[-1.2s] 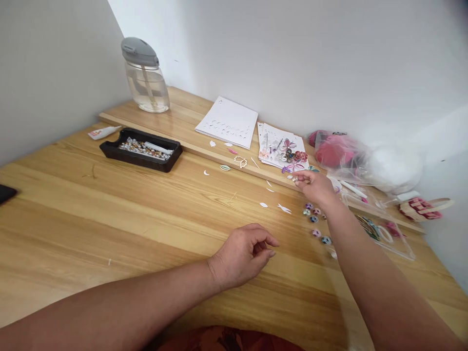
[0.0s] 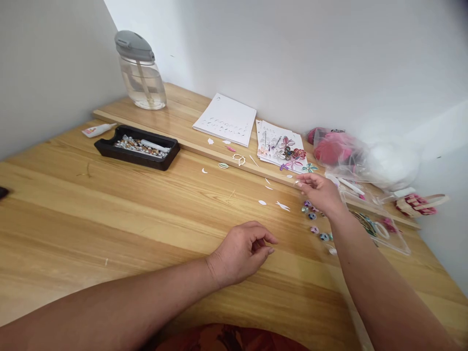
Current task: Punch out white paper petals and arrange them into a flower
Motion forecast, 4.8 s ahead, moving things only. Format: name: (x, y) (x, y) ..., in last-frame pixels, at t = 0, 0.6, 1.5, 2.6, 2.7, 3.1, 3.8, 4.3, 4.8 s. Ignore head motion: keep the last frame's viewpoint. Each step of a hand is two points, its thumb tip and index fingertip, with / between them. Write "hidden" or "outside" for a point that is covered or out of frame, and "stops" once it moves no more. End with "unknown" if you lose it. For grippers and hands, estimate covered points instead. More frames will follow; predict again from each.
small cream ring-shaped bead: (298, 181) (296, 211) (301, 234) stops
left hand: (267, 250)/(276, 246) (270, 244)/(275, 244) (277, 245)/(263, 258) (278, 251)/(261, 261) (279, 251)/(262, 261) (278, 251)/(264, 260) (270, 234)/(270, 238) (271, 233)/(269, 229) (271, 233)/(269, 229)
right hand: (298, 183)/(295, 178) (299, 217)/(296, 207) (287, 260)/(282, 261) (242, 306)/(240, 314) (242, 307)/(240, 313) (243, 305)/(237, 309) (242, 303)/(235, 305) (241, 303)/(237, 308) (241, 303)/(238, 310)

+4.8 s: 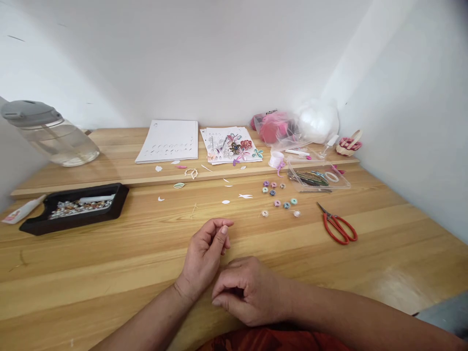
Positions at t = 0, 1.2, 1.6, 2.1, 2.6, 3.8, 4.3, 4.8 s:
right hand: (221, 303)/(221, 310) (219, 298)/(217, 301) (221, 295)/(220, 301) (221, 292)/(219, 297) (219, 290)/(219, 296) (221, 294)/(219, 300) stops

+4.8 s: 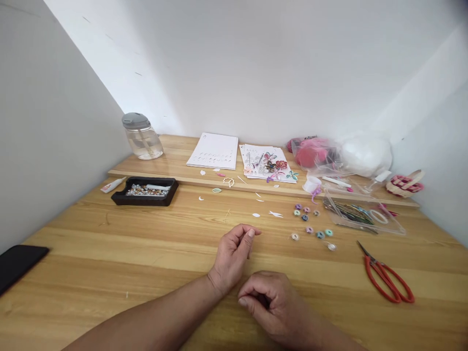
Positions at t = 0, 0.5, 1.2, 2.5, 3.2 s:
left hand: (256, 231)/(260, 236) (250, 226)/(259, 241) (253, 228)/(258, 243) (250, 226)/(256, 242) (193, 160)/(192, 160)
right hand: (247, 303)/(246, 309) (245, 297)/(246, 305) (246, 300)/(244, 306) outside/(208, 350) (196, 334)/(199, 339)

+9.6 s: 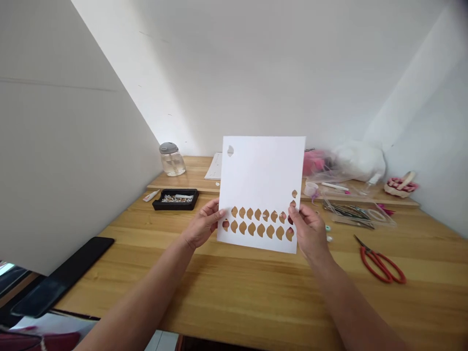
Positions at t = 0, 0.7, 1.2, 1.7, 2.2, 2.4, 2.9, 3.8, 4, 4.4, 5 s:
white paper sheet with petal cutouts: (261, 193) (255, 204) (258, 205) (258, 210) (257, 212) (257, 211) (257, 210) (255, 206) (255, 206) stops
left hand: (227, 211)/(229, 202) (229, 212)/(230, 210) (231, 213)/(232, 212) (230, 212)/(232, 213) (231, 214)/(233, 212) (232, 216)/(233, 212) (231, 215)/(232, 212) stops
right hand: (290, 207)/(288, 211) (278, 214)/(282, 220) stops

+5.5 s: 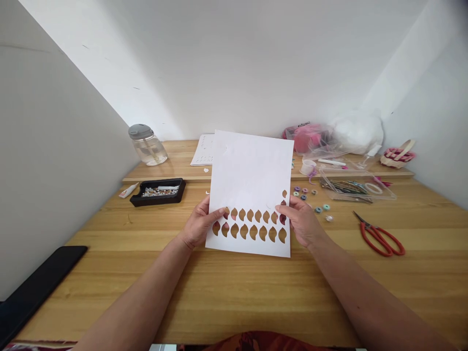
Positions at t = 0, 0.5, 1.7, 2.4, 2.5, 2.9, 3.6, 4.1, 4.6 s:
right hand: (275, 207)/(282, 209) (278, 208)/(282, 208) (284, 195)/(279, 198) (277, 206)/(280, 205) (276, 207)/(279, 205) (277, 206)/(279, 201) (277, 202)/(279, 200) (277, 203)/(287, 202) (275, 205)/(283, 203)

